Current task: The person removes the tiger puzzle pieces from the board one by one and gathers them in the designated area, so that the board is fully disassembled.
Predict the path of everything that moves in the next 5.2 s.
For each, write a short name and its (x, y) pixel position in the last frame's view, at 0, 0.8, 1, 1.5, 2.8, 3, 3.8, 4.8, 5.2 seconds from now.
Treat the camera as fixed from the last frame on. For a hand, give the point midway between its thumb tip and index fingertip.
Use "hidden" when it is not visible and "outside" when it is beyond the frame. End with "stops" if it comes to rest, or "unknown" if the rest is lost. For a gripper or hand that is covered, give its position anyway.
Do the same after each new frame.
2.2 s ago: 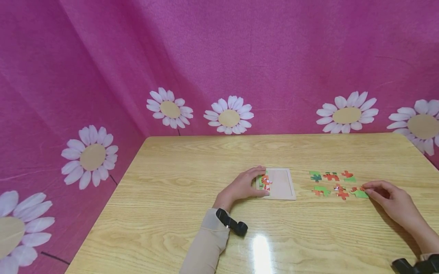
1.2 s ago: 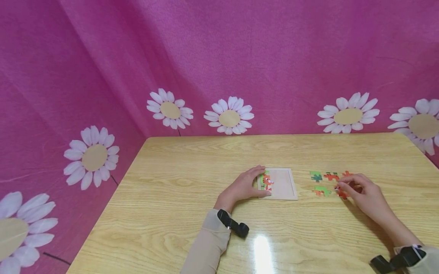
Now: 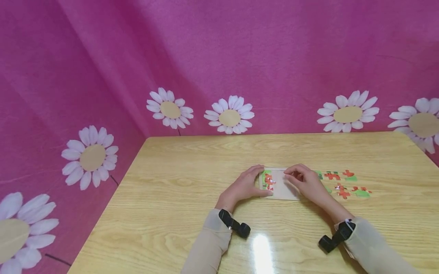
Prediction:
right hand: (285, 174) (271, 172) (270, 171) (268, 172) (268, 171) (268, 171) (270, 170) (274, 169) (278, 171)

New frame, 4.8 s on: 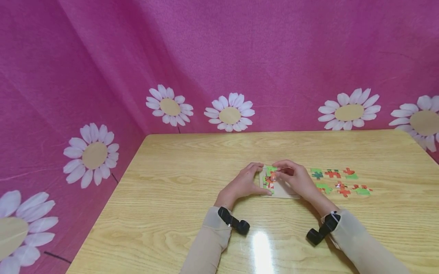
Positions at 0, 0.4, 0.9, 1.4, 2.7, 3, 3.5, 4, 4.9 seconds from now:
green and orange corner puzzle piece: (271, 171) (276, 173) (283, 176) (292, 181) (321, 198) (326, 200) (327, 202) stops
right hand: (274, 167) (279, 169) (285, 172) (294, 177) (323, 192) (327, 195) (328, 197) (328, 198) (325, 195)

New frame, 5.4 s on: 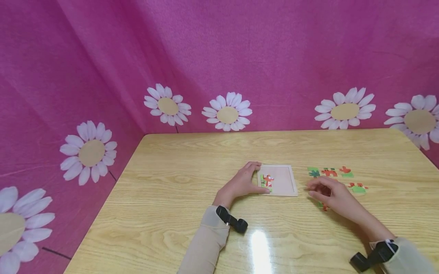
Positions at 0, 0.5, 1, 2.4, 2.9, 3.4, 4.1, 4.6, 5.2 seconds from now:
orange, white and green edge puzzle piece: (267, 180) (267, 180) (267, 180) (266, 178) (266, 177) (266, 178) (269, 178) (277, 180) (291, 183)
right hand: (305, 188) (284, 180) (273, 177) (270, 176) (269, 174) (268, 174) (273, 174) (280, 176) (293, 179)

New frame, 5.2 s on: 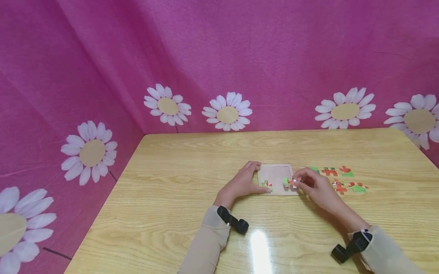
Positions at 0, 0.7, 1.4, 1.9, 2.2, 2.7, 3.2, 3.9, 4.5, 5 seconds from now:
orange, white and green edge puzzle piece: (291, 183) (309, 188) (325, 194) (336, 198) (342, 200) (347, 202) (344, 201) (341, 203) (344, 203) (345, 203)
right hand: (293, 179) (310, 184) (325, 190) (337, 193) (343, 195) (347, 197) (345, 196) (338, 192) (304, 186) (282, 181)

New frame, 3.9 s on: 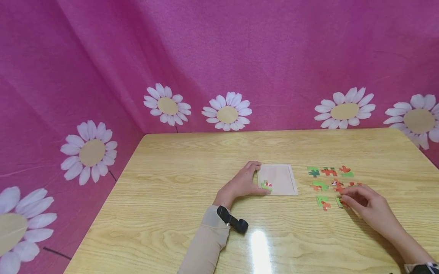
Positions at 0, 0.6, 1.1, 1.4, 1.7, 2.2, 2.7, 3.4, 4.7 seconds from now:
mostly green corner puzzle piece: (266, 186) (266, 186) (266, 186) (266, 186) (266, 186) (266, 186) (267, 186) (267, 185) (276, 186)
right hand: (338, 192) (303, 186) (282, 180) (274, 180) (269, 180) (268, 181) (268, 180) (269, 180) (277, 179)

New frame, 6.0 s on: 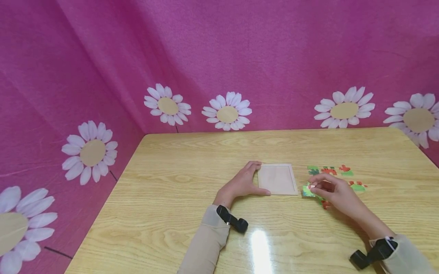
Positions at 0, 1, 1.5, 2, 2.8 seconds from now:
mostly green corner puzzle piece: (309, 190) (342, 196) (359, 200) (368, 202) (366, 202)
right hand: (308, 183) (341, 189) (357, 192) (366, 194) (363, 194)

